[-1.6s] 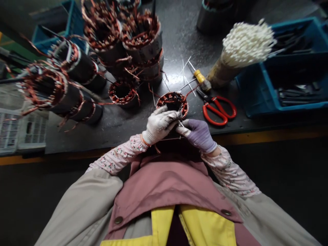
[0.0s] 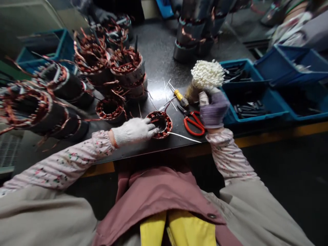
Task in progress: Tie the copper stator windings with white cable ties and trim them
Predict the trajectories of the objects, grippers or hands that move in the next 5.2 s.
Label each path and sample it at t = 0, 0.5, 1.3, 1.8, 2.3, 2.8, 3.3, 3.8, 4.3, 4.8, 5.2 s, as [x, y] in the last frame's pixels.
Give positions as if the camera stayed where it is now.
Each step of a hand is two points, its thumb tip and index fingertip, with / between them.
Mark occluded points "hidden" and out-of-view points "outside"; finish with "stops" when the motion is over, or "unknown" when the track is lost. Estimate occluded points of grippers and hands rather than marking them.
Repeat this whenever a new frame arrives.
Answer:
white cable tie: [184, 137] [190, 137] [197, 125] [196, 122] [197, 122] [198, 118] [198, 119] [197, 118] [198, 118] [196, 118] [191, 113]
white cable tie: hidden hidden [181, 153] [173, 150] [167, 135] [167, 137] [170, 140] [169, 138] [169, 137] [167, 135] [180, 139]
left hand: [149, 132]/[158, 132] [152, 134]/[160, 135] [161, 138]/[165, 130] [162, 135]/[165, 126] [165, 134]/[167, 126] [166, 132]/[170, 129] [167, 134]/[171, 132] [167, 133]/[169, 132] [166, 133]/[169, 132] [167, 133]/[168, 131] [165, 136]/[170, 130]
right hand: [206, 92]/[207, 89] [209, 84]/[210, 81] [194, 152]/[200, 155] [182, 172]/[182, 173] [167, 144]/[167, 144] [168, 145]/[168, 146] [166, 141]/[168, 144] [167, 143]/[168, 145] [166, 141]/[168, 144] [165, 148]/[171, 148] [184, 111]/[175, 116]

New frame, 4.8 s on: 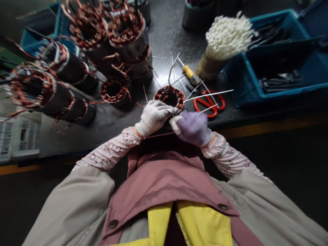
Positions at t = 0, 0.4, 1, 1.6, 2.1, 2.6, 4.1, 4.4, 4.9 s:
copper-wound stator: [169, 101] [170, 104] [164, 108] [168, 103] [168, 102] [166, 103] [164, 103] [166, 101] [162, 112]
red-handled scissors: [206, 100] [206, 100] [206, 100] [206, 100] [206, 100] [206, 100] [206, 100] [206, 100] [216, 130]
white cable tie: [209, 94] [203, 88] [195, 79] [192, 66] [191, 65] [190, 64] hidden hidden hidden
white cable tie: [174, 116] [188, 120] [199, 117] [205, 100] [206, 98] [205, 98] [196, 71] [194, 70] [192, 98]
white cable tie: hidden hidden hidden [175, 129] [175, 128] [172, 114] [213, 107] [200, 98] [198, 112]
left hand: [174, 114]/[175, 112] [172, 117]/[177, 111] [161, 123]/[164, 116] [168, 117]/[172, 109] [167, 116]/[172, 104] [168, 113]/[169, 104] [167, 118]/[171, 114] [164, 119]/[169, 108] [164, 124]/[163, 119]
right hand: [172, 129]/[178, 130] [194, 84]/[184, 92] [195, 133]/[195, 131] [182, 156]/[181, 156] [183, 149]/[181, 148] [172, 126]/[170, 126] [176, 87]/[172, 98] [204, 109]/[209, 106] [207, 123]/[205, 111]

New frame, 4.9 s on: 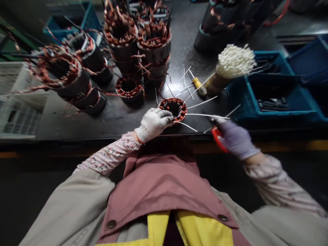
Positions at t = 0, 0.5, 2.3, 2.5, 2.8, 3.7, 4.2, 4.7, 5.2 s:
copper-wound stator: [172, 111] [173, 110] [51, 34] [42, 52] [37, 49] stops
copper-wound stator: [130, 90] [130, 90] [130, 90] [130, 90] [130, 90] [157, 107] [165, 108] [164, 106] [165, 105]
red-handled scissors: [218, 135] [194, 137] hidden [208, 123] [206, 112] [209, 110] stops
white cable tie: [202, 103] [199, 85] hidden hidden hidden hidden hidden hidden hidden
left hand: [172, 123]/[172, 119] [173, 123]/[172, 118] [84, 70]/[53, 20] [61, 64]/[36, 29] [117, 85]/[117, 70] [181, 111]/[178, 113] [162, 123]/[163, 110] [165, 120]/[167, 114] [165, 118]/[169, 108]
right hand: [210, 128]/[209, 117] [191, 133]/[189, 123] unknown

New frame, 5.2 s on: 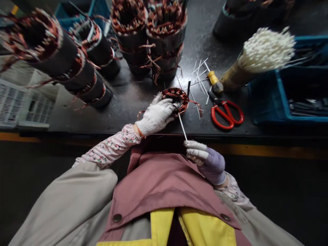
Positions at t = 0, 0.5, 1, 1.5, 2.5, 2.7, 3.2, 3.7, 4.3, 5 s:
white cable tie: [182, 126] [177, 117] [179, 114] [179, 119] [184, 132] [189, 129] [207, 118] [212, 109] [217, 101] [218, 100]
white cable tie: hidden hidden hidden hidden hidden hidden hidden hidden [181, 126] [182, 117]
left hand: [173, 117]/[178, 105] [174, 113]/[177, 98] [177, 111]/[179, 112] [177, 112]/[178, 113] [180, 116]/[178, 112] [182, 112]/[177, 111] [165, 114]/[172, 115] [170, 122]/[178, 118] [176, 117]/[180, 105] [181, 115]/[182, 116]
right hand: [190, 154]/[187, 152] [179, 129]/[179, 127] [175, 117]/[177, 119] [175, 119]/[177, 122] [255, 60]/[246, 60] [246, 67]/[254, 66] outside/[303, 27] unknown

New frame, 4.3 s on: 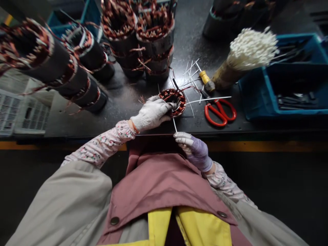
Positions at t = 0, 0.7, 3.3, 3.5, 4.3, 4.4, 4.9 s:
white cable tie: [208, 99] [208, 98] [193, 69] [193, 69] [192, 68] [193, 67] [191, 70]
white cable tie: [175, 125] [176, 117] [206, 97] [208, 97] [207, 94] [207, 92] [206, 95]
white cable tie: hidden hidden hidden [195, 116] [180, 128] [179, 127] [173, 116]
left hand: [170, 117]/[174, 105] [174, 115]/[175, 115] [169, 119]/[172, 110] [167, 119]/[171, 112] [170, 116]/[175, 106] [170, 116]/[174, 106] [171, 114]/[174, 99]
right hand: [182, 141]/[175, 139] [175, 122]/[177, 125] unknown

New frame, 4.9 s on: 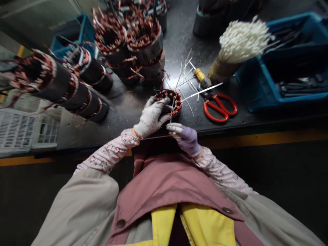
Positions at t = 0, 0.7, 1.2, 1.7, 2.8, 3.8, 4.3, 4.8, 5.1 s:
copper-wound stator: [169, 104] [167, 102] [167, 99] [167, 103] [162, 109] [151, 108] [110, 88] stops
copper-wound stator: [111, 40] [111, 40] [111, 40] [111, 40] [111, 40] [111, 40] [111, 40] [102, 27] [126, 45]
red-handled scissors: [217, 106] [217, 106] [217, 106] [211, 104] [200, 130] [202, 113] [204, 98] stops
white cable tie: [183, 70] [185, 66] [185, 62] hidden hidden hidden hidden hidden hidden
white cable tie: [202, 92] [202, 89] [203, 86] [203, 93] [198, 99] hidden hidden hidden hidden
white cable tie: [172, 116] [173, 117] [172, 111] [172, 126] hidden hidden hidden hidden hidden
left hand: [170, 114]/[170, 100] [169, 113]/[171, 110] [169, 113]/[171, 109] [167, 120]/[170, 106] [160, 124]/[163, 115] [151, 121]/[162, 106] [82, 30]/[89, 19] [112, 5]/[109, 15] [142, 81]/[127, 60]
right hand: [171, 130]/[167, 127] [169, 119]/[172, 121] [170, 120]/[175, 123] [207, 103]/[203, 101] [194, 126]/[190, 115] [197, 110]/[193, 102] [179, 103]/[178, 99] [172, 107]/[169, 104] [227, 73]/[225, 68]

